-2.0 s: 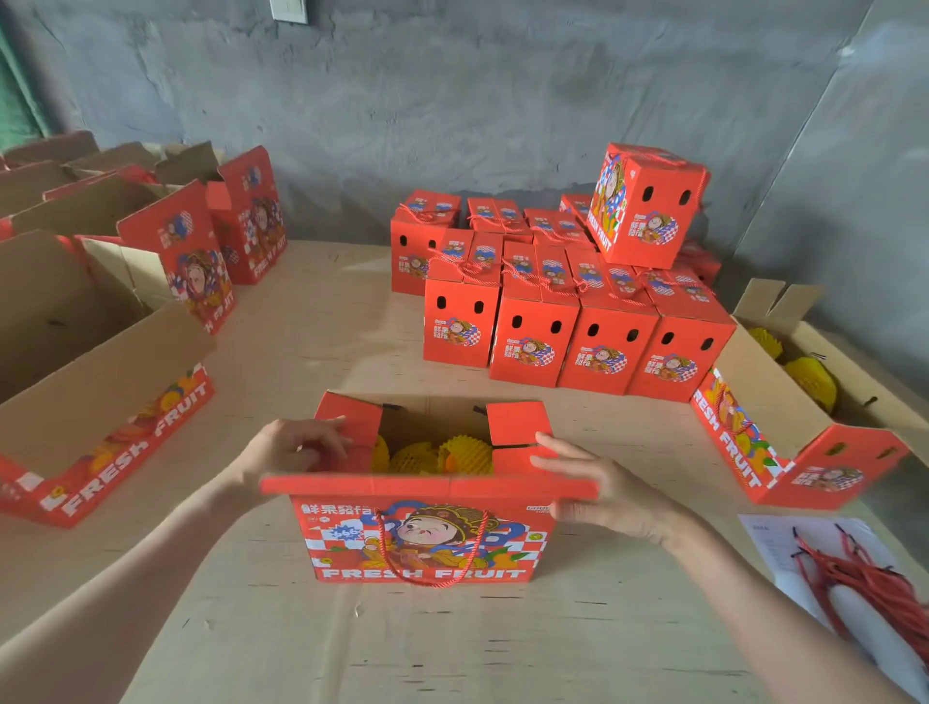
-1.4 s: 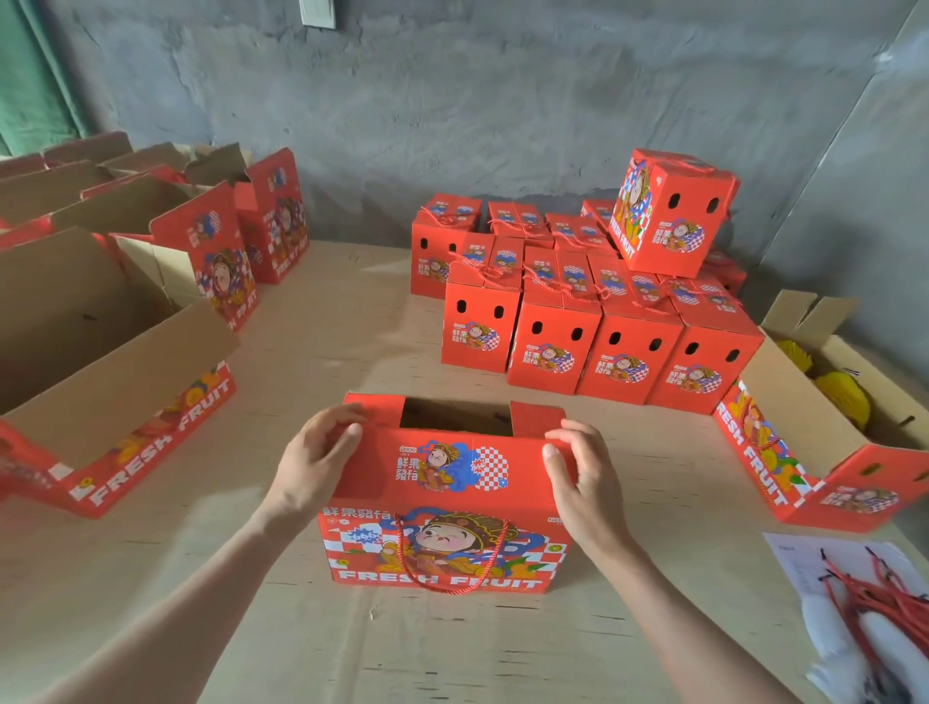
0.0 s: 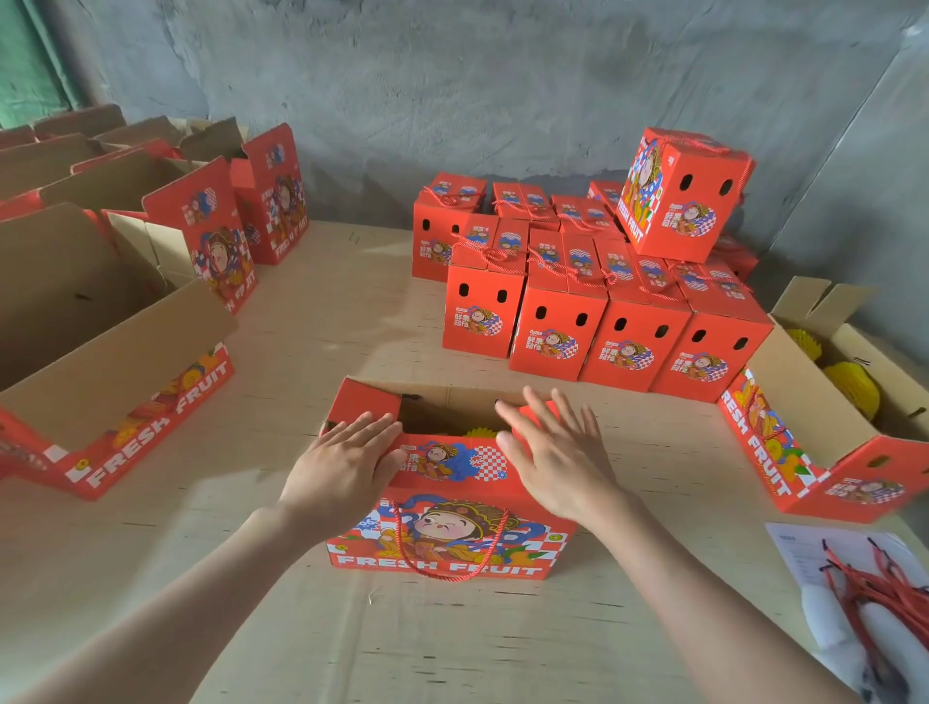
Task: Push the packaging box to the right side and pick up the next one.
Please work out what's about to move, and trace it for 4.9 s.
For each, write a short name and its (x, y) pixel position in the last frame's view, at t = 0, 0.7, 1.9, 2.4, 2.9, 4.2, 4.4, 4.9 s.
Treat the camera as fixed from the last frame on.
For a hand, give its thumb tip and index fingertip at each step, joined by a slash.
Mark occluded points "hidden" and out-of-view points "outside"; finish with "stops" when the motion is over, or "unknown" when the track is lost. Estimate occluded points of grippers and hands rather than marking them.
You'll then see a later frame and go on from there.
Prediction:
red fresh fruit gift box: (450, 482) (447, 478) (446, 481) (450, 481) (449, 481) (457, 477) (455, 474) (446, 457)
left hand: (400, 445)/(401, 409) (378, 377)/(373, 373) (388, 412)/(373, 394) (417, 431)/(409, 375) (412, 426)/(418, 375) (473, 455)/(447, 406) (474, 460)/(449, 407) (414, 389)/(434, 369)
right hand: (500, 431)/(500, 397) (507, 418)/(537, 379) (510, 423)/(522, 411) (513, 434)/(490, 399) (514, 427)/(492, 392) (496, 451)/(479, 403) (502, 436)/(482, 398) (472, 439)/(487, 393)

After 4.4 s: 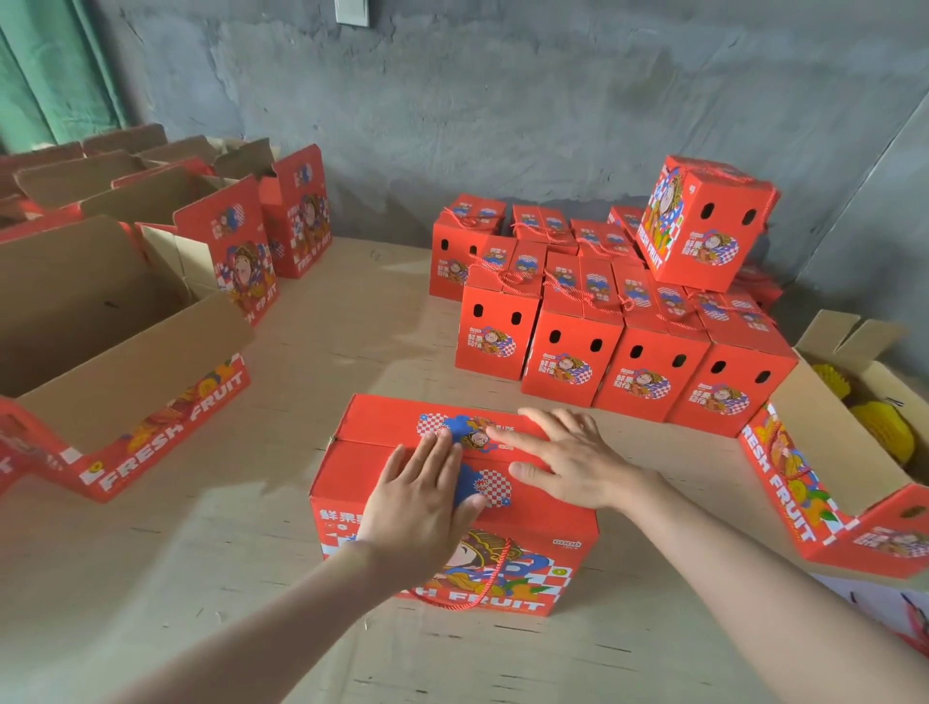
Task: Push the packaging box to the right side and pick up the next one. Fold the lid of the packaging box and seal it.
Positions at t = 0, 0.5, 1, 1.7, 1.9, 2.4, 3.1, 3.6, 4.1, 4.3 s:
red fresh fruit gift box: (456, 501) (446, 481) (445, 483) (394, 425) (381, 414) (355, 355) (426, 290) (431, 275) (429, 281) (431, 273)
left hand: (477, 487)/(455, 430) (421, 409)/(443, 390) (456, 488)/(455, 445) (350, 455)/(355, 427) (329, 458)/(332, 428) (306, 348)/(324, 338) (384, 322)/(394, 275) (388, 303)/(406, 265) (343, 279)/(349, 255) (246, 268)/(253, 254)
right hand: (507, 463)/(489, 423) (477, 465)/(495, 417) (469, 544)/(476, 442) (384, 459)/(374, 406) (374, 449)/(362, 396) (340, 371)/(341, 334) (420, 307)/(412, 271) (406, 294)/(413, 253) (397, 299)/(417, 270) (312, 304)/(323, 280)

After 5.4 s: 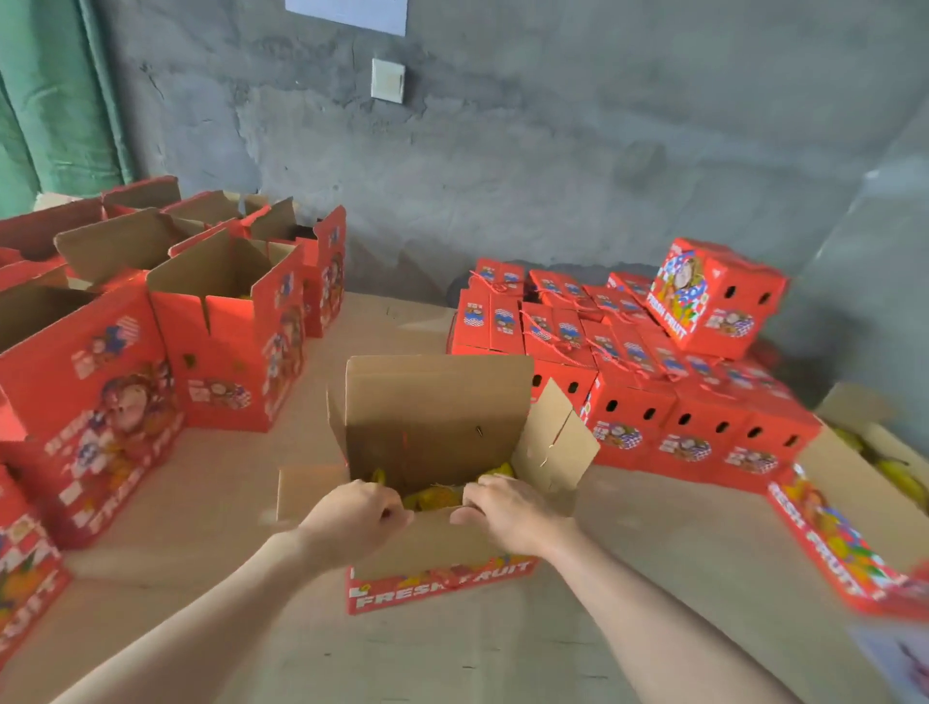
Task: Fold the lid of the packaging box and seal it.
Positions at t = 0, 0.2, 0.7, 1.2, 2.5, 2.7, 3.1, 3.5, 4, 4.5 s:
red fresh fruit gift box: (438, 494) (513, 523) (557, 545) (559, 556) (556, 565) (560, 572) (552, 565) stops
left hand: (409, 504)/(391, 527) (502, 520)/(480, 549) (547, 551)/(527, 573) (491, 534)/(502, 519) (532, 556)/(530, 514) (497, 606)/(497, 594) (560, 553)/(527, 535) (525, 542)/(529, 506) (529, 556)/(527, 525) (529, 555)/(526, 526)
right hand: (449, 511)/(473, 510) (532, 547)/(556, 550) (636, 587)/(686, 603) (652, 604)/(697, 627) (727, 509)/(693, 489) (703, 502)/(687, 474) (672, 539)/(648, 507) (689, 561)/(671, 544) (726, 584)/(691, 579) (755, 616)/(694, 569)

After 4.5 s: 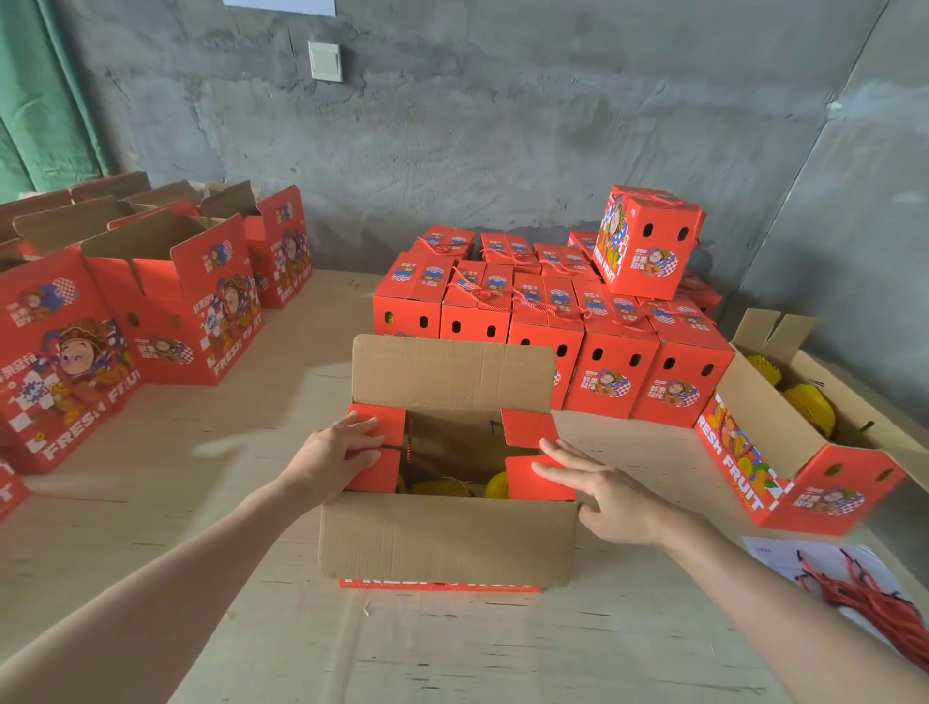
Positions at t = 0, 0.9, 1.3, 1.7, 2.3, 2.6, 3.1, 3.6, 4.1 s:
left hand: (375, 450)/(383, 430) (361, 456)/(378, 452) (323, 394)/(374, 424) (353, 418)/(367, 411) (410, 446)/(391, 417) (432, 510)/(419, 413) (447, 507)/(425, 427) (445, 509)/(439, 426) (372, 423)/(364, 438)
right hand: (585, 499)/(530, 460) (563, 493)/(533, 456) (551, 439)/(560, 415) (525, 442)/(541, 416) (466, 517)/(493, 421) (463, 506)/(489, 431) (456, 474)/(485, 440) (467, 440)/(482, 441) (469, 428)/(488, 450)

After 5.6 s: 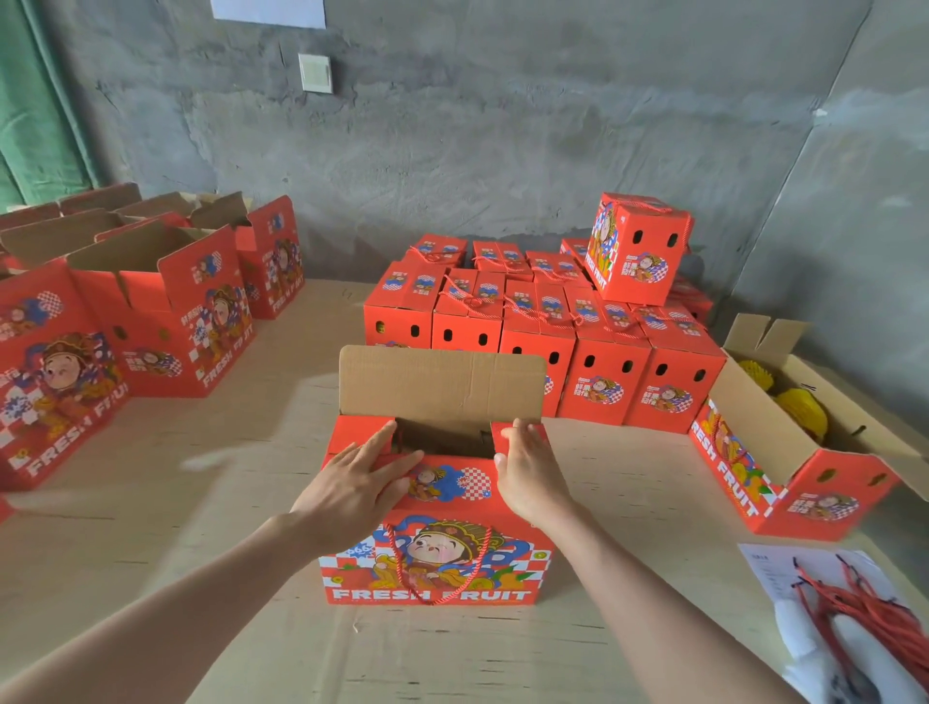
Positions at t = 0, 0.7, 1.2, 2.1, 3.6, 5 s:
left hand: (404, 474)/(419, 447) (433, 470)/(420, 455) (434, 472)/(420, 453) (435, 471)/(421, 452) (351, 429)/(338, 411) (414, 460)/(403, 408)
right hand: (497, 451)/(506, 421) (565, 413)/(543, 430) (557, 449)/(552, 457) (612, 285)/(606, 278) (506, 450)/(520, 424) (479, 459)/(483, 417)

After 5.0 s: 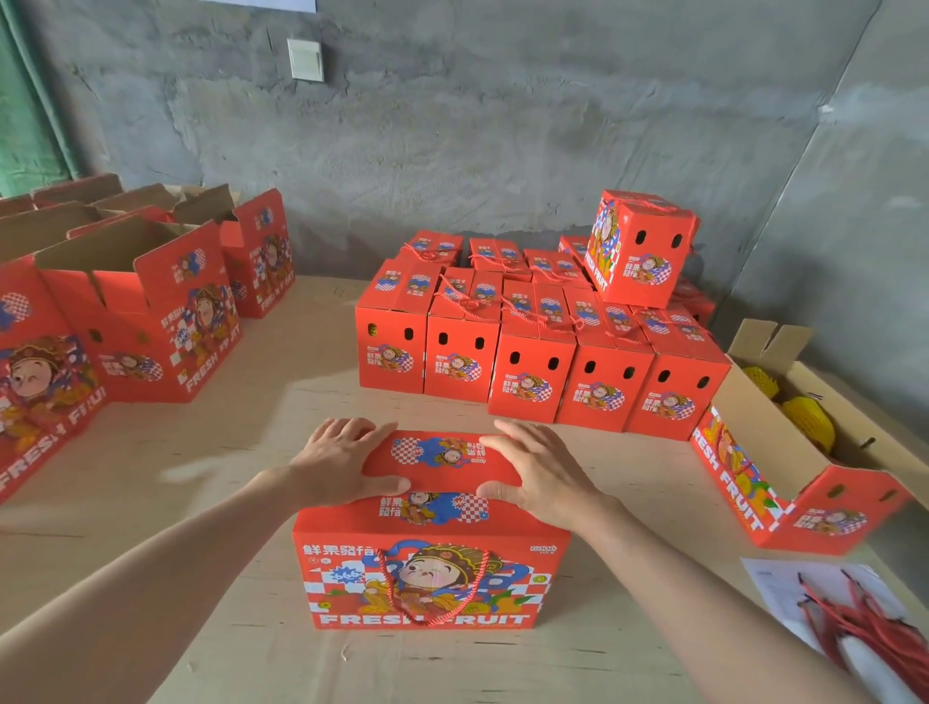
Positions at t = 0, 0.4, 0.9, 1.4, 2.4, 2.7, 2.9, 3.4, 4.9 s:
red fresh fruit gift box: (431, 528) (430, 534) (449, 544) (450, 544) (441, 563) stops
left hand: (407, 480)/(395, 421) (410, 476)/(387, 419) (433, 519)/(407, 476) (471, 514)/(489, 498) (423, 460)/(420, 473) (438, 461)/(423, 469) (439, 594)/(427, 472) (434, 579)/(441, 463) (438, 578)/(419, 467)
right hand: (476, 483)/(481, 432) (471, 529)/(478, 479) (427, 433)/(449, 453) (451, 446)/(484, 462) (464, 580)/(480, 463) (473, 576)/(478, 468) (470, 577)/(480, 476) (468, 577)/(468, 471) (466, 479)/(476, 487)

